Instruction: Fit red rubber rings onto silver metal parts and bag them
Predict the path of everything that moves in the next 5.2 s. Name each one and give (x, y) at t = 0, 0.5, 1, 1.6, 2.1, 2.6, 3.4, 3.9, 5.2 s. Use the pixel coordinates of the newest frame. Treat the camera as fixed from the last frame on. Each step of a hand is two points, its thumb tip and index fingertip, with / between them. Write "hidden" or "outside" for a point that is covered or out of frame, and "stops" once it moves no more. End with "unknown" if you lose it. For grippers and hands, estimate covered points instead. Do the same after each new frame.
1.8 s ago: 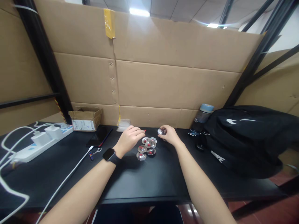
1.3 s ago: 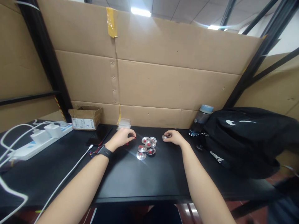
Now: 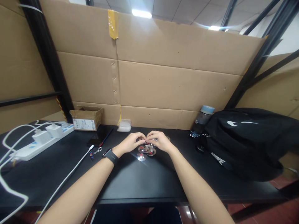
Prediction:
silver metal disc: (147, 142) (147, 141) (166, 138) hidden hidden hidden hidden hidden hidden
silver metal disc: (146, 141) (146, 141) (146, 141) (146, 141) (147, 141) (143, 141) (166, 138) hidden hidden
silver metal disc: (153, 142) (153, 142) (153, 142) (153, 142) (153, 142) (153, 142) (153, 142) (153, 142) (157, 133)
red rubber ring: (146, 142) (144, 141) (130, 138) (129, 141) hidden hidden hidden hidden hidden
red rubber ring: hidden hidden (146, 141) (146, 141) (144, 140) (142, 139) (128, 140) hidden hidden
red rubber ring: hidden hidden hidden hidden hidden hidden (153, 143) hidden (133, 133)
left hand: (145, 141)/(146, 141) (145, 142)/(145, 143) (127, 138)/(128, 139) (130, 139)/(129, 140) (140, 137)/(143, 137) (143, 141)/(144, 142) (128, 138)/(129, 140) (133, 137)/(133, 139) (131, 135)/(131, 136)
right hand: (147, 141)/(144, 141) (149, 139)/(146, 139) (168, 133)/(164, 134) (156, 137)/(154, 135) (149, 137)/(147, 138) (146, 138)/(144, 138) (170, 135)/(167, 134) (153, 143)/(152, 143) (153, 137)/(154, 133)

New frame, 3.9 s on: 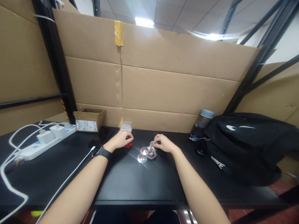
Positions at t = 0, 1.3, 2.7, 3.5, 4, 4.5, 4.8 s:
silver metal disc: (153, 145) (157, 136) hidden hidden hidden hidden hidden
silver metal disc: hidden (154, 145) (153, 146) (145, 140) (165, 140) (164, 139) (166, 141)
red rubber ring: hidden (154, 146) (153, 146) (144, 139) (130, 140) hidden hidden
left hand: (133, 139)/(133, 141) (131, 137)/(132, 138) (136, 139)/(137, 140) (145, 140)/(144, 141) (130, 139)/(128, 141) (133, 138)/(133, 140) (136, 138)/(136, 139)
right hand: (153, 146)/(153, 146) (153, 139)/(154, 136) (155, 144)/(156, 144) (145, 139)/(147, 139) (163, 142)/(164, 133) (159, 142)/(159, 140) (143, 152)/(142, 149)

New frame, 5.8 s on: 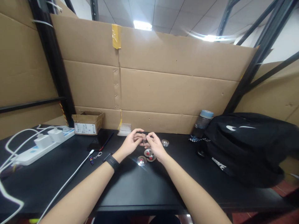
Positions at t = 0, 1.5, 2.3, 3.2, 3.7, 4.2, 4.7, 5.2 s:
silver metal disc: (144, 139) (145, 142) (164, 142) hidden hidden hidden hidden hidden
silver metal disc: (148, 152) (148, 152) (148, 152) (148, 152) (148, 153) (146, 147) (144, 146) (164, 140)
red rubber ring: (145, 138) (144, 141) (128, 141) hidden hidden hidden hidden hidden
red rubber ring: (148, 152) (148, 152) (148, 152) (148, 152) (148, 153) (148, 151) (146, 149) (129, 142)
left hand: (144, 138)/(143, 132) (143, 142)/(142, 133) (126, 142)/(129, 141) (124, 144)/(132, 142) (126, 141)/(135, 141) (144, 147)/(146, 147) (144, 147)/(144, 148) (128, 143)/(127, 143)
right hand: (147, 136)/(149, 138) (144, 150)/(143, 138) (164, 145)/(164, 140) (161, 147)/(156, 142) (152, 154)/(148, 153) (148, 146)/(146, 147) (146, 147)/(145, 148) (163, 134)/(162, 138)

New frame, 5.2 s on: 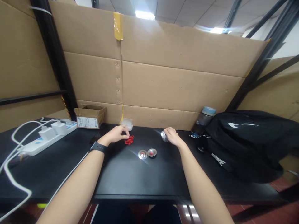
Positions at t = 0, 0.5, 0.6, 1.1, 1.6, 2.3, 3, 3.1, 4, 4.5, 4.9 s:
silver metal disc: (152, 152) (152, 152) (152, 152) (152, 152) (152, 152) (152, 152) (153, 153) (153, 153) (148, 136) (161, 131) (166, 137)
red rubber ring: (152, 154) (152, 154) (152, 154) (152, 154) (152, 154) (152, 154) (152, 153) (152, 153) (150, 137) (137, 133) (131, 138)
left hand: (130, 137)/(129, 137) (128, 139)/(126, 140) (128, 139)/(127, 140) (129, 138)/(129, 137) (133, 137)/(132, 139) (142, 156)/(144, 153) (153, 153)/(153, 154) (153, 154)/(153, 154) (146, 137)/(146, 139) (136, 133)/(134, 134) (129, 137)/(128, 138)
right hand: (165, 130)/(163, 134) (166, 132)/(167, 137) (166, 132)/(167, 136) (165, 135)/(166, 136) (170, 137)/(165, 137) (170, 137)/(165, 138) (169, 137)/(166, 138) (169, 137)/(166, 138) (151, 140)/(150, 132) (157, 135)/(157, 128) (164, 139)/(166, 136)

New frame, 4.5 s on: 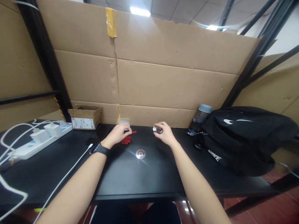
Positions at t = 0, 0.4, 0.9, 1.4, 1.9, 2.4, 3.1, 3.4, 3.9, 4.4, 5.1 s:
silver metal disc: (157, 129) (163, 135) (163, 135) (163, 136) (163, 136) (163, 136) (163, 136) (163, 136) (163, 136) (163, 136) hidden
silver metal disc: (141, 154) (141, 154) (141, 154) (141, 148) (141, 141) (142, 141) (143, 141) (143, 141) (143, 141) (144, 138) (146, 137)
red rubber ring: (134, 133) (128, 138) hidden hidden hidden hidden hidden hidden hidden hidden hidden
red rubber ring: (141, 154) (141, 154) (141, 154) (142, 146) (142, 137) (143, 137) (144, 137) (143, 137) (144, 137) (144, 138) (144, 140)
left hand: (133, 133)/(131, 134) (126, 137)/(125, 138) (135, 140)/(134, 140) (144, 147)/(143, 147) (143, 138)/(143, 139) (143, 139)/(142, 139) (143, 138)/(143, 138) (143, 139)/(144, 139) (142, 139)/(145, 140) (134, 139)/(146, 139) (144, 138)/(147, 138)
right hand: (154, 134)/(154, 126) (162, 137)/(163, 135) (162, 139)/(162, 135) (159, 139)/(158, 132) (141, 147)/(145, 138) (141, 146)/(146, 136) (141, 146)/(146, 136) (142, 146)/(147, 136) (143, 145)/(147, 136) (143, 143)/(149, 135) (146, 139)/(151, 132)

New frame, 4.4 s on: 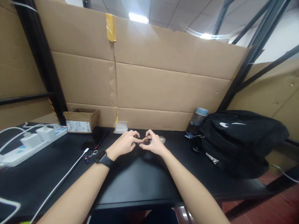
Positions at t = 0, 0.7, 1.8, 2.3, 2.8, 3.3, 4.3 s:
silver metal disc: (143, 141) (144, 141) (145, 140) (146, 140) (151, 131) (163, 136) (162, 139)
red rubber ring: (142, 142) (143, 144) (144, 144) (146, 144) (142, 151) stops
left hand: (132, 143)/(145, 142) (142, 141)/(145, 142) (143, 140)/(145, 142) (142, 139)/(145, 139) (141, 152)/(146, 149) (139, 151)/(146, 154) (141, 150)/(144, 151)
right hand: (141, 147)/(147, 138) (145, 142)/(150, 136) (145, 142)/(149, 137) (145, 140)/(149, 137) (151, 132)/(154, 130) (161, 139)/(161, 135) (162, 143)/(162, 138)

